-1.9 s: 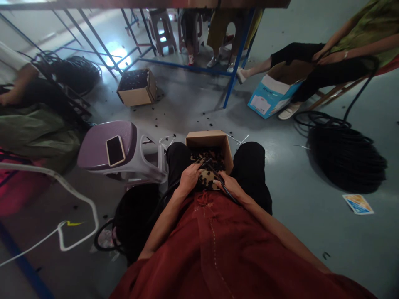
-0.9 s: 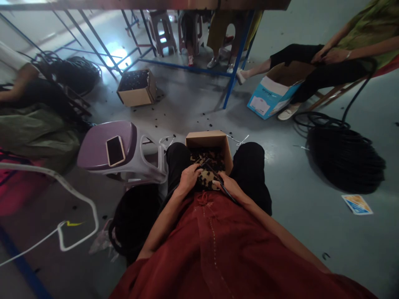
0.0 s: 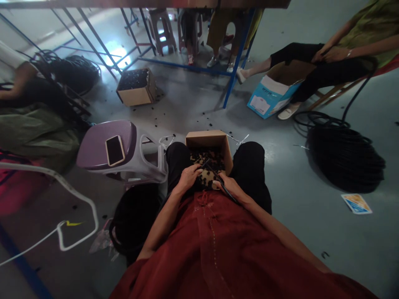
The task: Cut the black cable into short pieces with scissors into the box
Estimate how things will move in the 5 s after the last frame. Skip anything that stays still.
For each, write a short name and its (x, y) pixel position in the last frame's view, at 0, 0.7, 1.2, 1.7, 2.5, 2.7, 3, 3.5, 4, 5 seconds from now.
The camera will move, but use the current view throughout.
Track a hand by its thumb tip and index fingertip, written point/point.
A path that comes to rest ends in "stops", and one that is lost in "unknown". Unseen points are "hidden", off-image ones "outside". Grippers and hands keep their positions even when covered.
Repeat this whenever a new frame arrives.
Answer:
scissors with black handles: (218, 176) (218, 177) (221, 176) (230, 173) (229, 155) (235, 151) (223, 158) (253, 142) (239, 151) (222, 178)
long black cable: (201, 167) (202, 167) (199, 165) (196, 165) (211, 168) (210, 168) (211, 171) (213, 170) (209, 161) (198, 159)
left hand: (201, 170)/(203, 167) (201, 170)/(203, 169) (198, 168)/(200, 166) (199, 168)/(200, 162) (211, 175)/(210, 168) (208, 175)/(209, 169) (211, 177)/(211, 171) (198, 185)/(201, 180) (199, 169)/(201, 161) (195, 165)/(196, 159)
right hand: (214, 182)/(215, 177) (215, 182)/(217, 180) (218, 180)/(219, 177) (222, 173)/(223, 172) (219, 164)/(222, 157) (224, 159)/(228, 153) (214, 168)/(217, 161) (240, 147)/(245, 143) (230, 153)/(234, 149) (217, 184)/(217, 177)

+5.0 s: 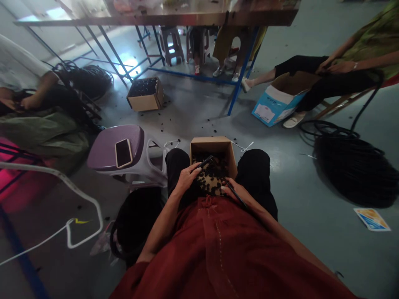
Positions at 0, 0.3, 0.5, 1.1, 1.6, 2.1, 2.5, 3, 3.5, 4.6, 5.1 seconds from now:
scissors with black handles: (227, 184) (224, 181) (223, 181) (225, 182) (220, 182) (220, 183) (220, 183) (221, 184) (225, 183) (227, 160) (223, 181)
long black cable: (203, 164) (204, 165) (205, 167) (209, 169) (209, 170) (207, 172) (208, 175) (208, 176) (208, 175) (210, 172) (200, 163)
left hand: (200, 169)/(202, 164) (201, 171)/(203, 166) (203, 172)/(205, 167) (205, 174)/(208, 170) (207, 172)/(210, 173) (207, 175)/(209, 172) (208, 176)/(210, 173) (208, 175)/(210, 181) (207, 174)/(210, 180) (206, 177)/(208, 172) (197, 167)/(200, 163)
right hand: (222, 189)/(222, 183) (218, 185)/(218, 180) (217, 184)/(217, 180) (220, 186)/(220, 183) (219, 188)/(219, 184) (218, 189)/(217, 183) (218, 189)/(217, 183) (218, 189)/(218, 185) (220, 185)/(221, 182) (219, 167)/(221, 163) (218, 186)/(219, 180)

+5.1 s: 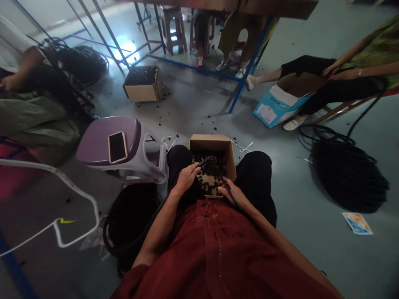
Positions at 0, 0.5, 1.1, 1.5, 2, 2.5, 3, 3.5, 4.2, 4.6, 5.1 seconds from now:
scissors with black handles: (225, 184) (221, 182) (221, 182) (222, 183) (222, 183) (223, 183) (224, 184) (228, 176) (234, 162) (234, 162) (227, 187)
long black cable: (202, 164) (203, 165) (206, 168) (206, 170) (207, 170) (207, 170) (207, 170) (209, 171) (214, 174) (214, 172) (203, 166)
left hand: (199, 168)/(201, 164) (201, 171)/(203, 166) (203, 172)/(206, 169) (205, 174)/(206, 170) (205, 174)/(206, 170) (204, 174)/(206, 170) (205, 174)/(206, 170) (206, 175)/(208, 171) (210, 183)/(212, 175) (211, 177)/(212, 172) (201, 171)/(203, 167)

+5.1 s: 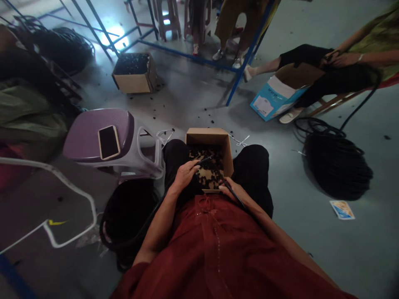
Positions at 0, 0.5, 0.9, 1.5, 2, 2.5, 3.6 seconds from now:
scissors with black handles: (224, 181) (220, 177) (219, 177) (219, 177) (219, 176) (219, 177) (226, 172)
left hand: (198, 166)/(200, 162) (200, 168)/(202, 163) (201, 169)/(203, 164) (202, 169)/(204, 165) (203, 169)/(204, 171) (201, 172)/(200, 168) (201, 171)/(201, 166)
right hand: (219, 187)/(220, 181) (215, 183)/(215, 176) (214, 180)/(214, 178) (217, 182)/(216, 179) (216, 181)/(215, 175) (216, 183)/(216, 177) (222, 176)/(223, 178)

